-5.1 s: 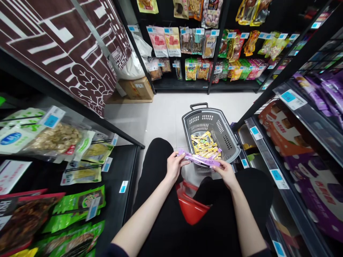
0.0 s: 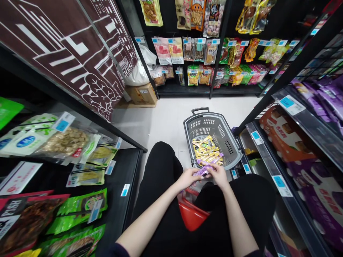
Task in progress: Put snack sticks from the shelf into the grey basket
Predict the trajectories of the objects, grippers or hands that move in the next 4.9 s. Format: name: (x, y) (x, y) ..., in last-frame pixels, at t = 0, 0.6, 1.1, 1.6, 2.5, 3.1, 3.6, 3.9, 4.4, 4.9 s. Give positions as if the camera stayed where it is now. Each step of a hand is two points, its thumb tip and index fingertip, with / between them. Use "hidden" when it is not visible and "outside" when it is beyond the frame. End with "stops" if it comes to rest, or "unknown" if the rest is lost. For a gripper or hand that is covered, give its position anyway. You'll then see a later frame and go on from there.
purple snack stick: (207, 168) (209, 167) (209, 166) (210, 166) (210, 163) (211, 164) (210, 165) (220, 158) (214, 158) (207, 159)
left hand: (204, 177)/(204, 177) (199, 172)/(200, 167) (195, 168)/(195, 160) (194, 166)/(193, 161) (194, 165)/(192, 159) (193, 166)/(193, 160) (194, 164)/(193, 162) (195, 167)/(194, 162) (197, 171)/(199, 171) unknown
right hand: (206, 168)/(206, 167) (229, 162)/(227, 160) (225, 165)/(226, 159) (225, 164)/(227, 158) (227, 162)/(229, 157) (227, 161)/(230, 156) (226, 161)/(229, 157) (228, 158)/(230, 157) (226, 153)/(227, 148) outside

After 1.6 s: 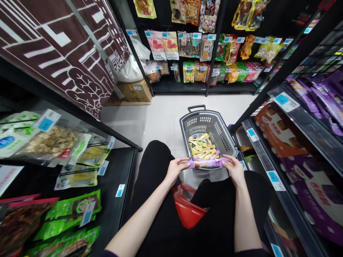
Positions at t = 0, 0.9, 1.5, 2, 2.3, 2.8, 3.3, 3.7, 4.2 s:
purple snack stick: (207, 163) (206, 161) (207, 162) (207, 163) (217, 156) (210, 156) (203, 157) (203, 157) hidden
purple snack stick: hidden hidden hidden hidden hidden hidden (332, 109) (301, 115) (192, 161)
left hand: (191, 164)/(189, 159) (190, 164)/(188, 157) (190, 164)/(189, 159) (190, 163)/(189, 161) (192, 165)/(191, 160) (194, 169)/(196, 169) unknown
right hand: (222, 162)/(223, 155) (223, 159)/(226, 154) (223, 159)/(226, 153) (223, 159)/(225, 155) (225, 156)/(226, 154) (223, 151)/(223, 146) outside (305, 140)/(297, 140) (191, 178)/(192, 180)

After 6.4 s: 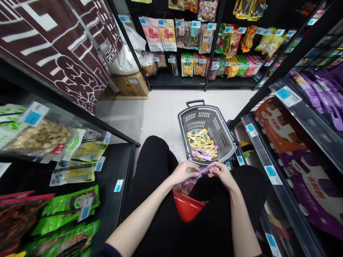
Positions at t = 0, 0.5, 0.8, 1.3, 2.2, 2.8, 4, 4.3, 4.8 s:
purple snack stick: (200, 173) (195, 176) (190, 161) (198, 167) (194, 182) (198, 175) (201, 179) (210, 176) (208, 163)
left hand: (199, 175)/(200, 170) (199, 168)/(200, 169) (188, 155)/(188, 153) (193, 168)/(194, 163) (198, 176)/(198, 178) (199, 172)/(195, 179) (204, 181)/(206, 179) (201, 194)/(210, 177) (190, 163)/(193, 160)
right hand: (210, 168)/(209, 168) (209, 163)/(211, 157) (194, 171)/(194, 164) (212, 166)/(207, 164) (208, 171)/(204, 172) (213, 167)/(211, 161) (213, 162)/(215, 162) (224, 159)/(226, 159) (228, 159)/(223, 160)

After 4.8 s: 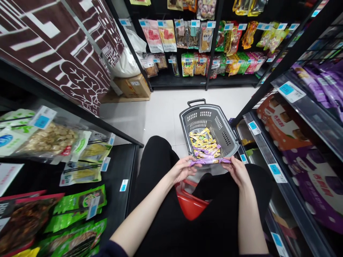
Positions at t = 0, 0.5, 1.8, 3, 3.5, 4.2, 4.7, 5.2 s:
purple snack stick: (210, 161) (207, 157) (204, 152) (204, 152) hidden hidden hidden hidden
purple snack stick: hidden hidden hidden (340, 82) (201, 151) (203, 159) (204, 160) (207, 160)
left hand: (191, 162)/(195, 159) (191, 154)/(191, 161) (192, 176)/(192, 172) (195, 172)/(197, 170) (196, 165)/(197, 158) (192, 163)/(195, 161) (190, 160)/(191, 161) (195, 161)/(194, 156)
right hand: (230, 157)/(225, 158) (224, 159)/(225, 165) (223, 151)/(223, 149) (313, 118)/(317, 121) (200, 157)/(199, 161) (222, 156)/(221, 152) (220, 156)/(221, 156) (220, 155)/(224, 152)

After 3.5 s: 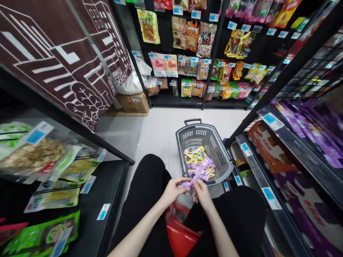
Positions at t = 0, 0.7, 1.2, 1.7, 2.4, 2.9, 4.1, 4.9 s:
purple snack stick: (197, 173) (199, 183) (200, 183) (203, 183) (194, 198) (198, 202) (200, 193) (205, 193)
left hand: (192, 190)/(192, 181) (188, 187)/(190, 184) (186, 183)/(186, 185) (190, 184)/(190, 179) (198, 201)/(193, 198) (199, 213)/(200, 203) (198, 190)/(200, 201) (199, 203)/(193, 204)
right hand: (195, 180)/(195, 184) (218, 180)/(217, 176) (216, 180)/(217, 179) (216, 178)/(220, 175) (198, 192)/(203, 174) (210, 180)/(205, 181) (214, 179)/(213, 181) (216, 181)/(216, 181)

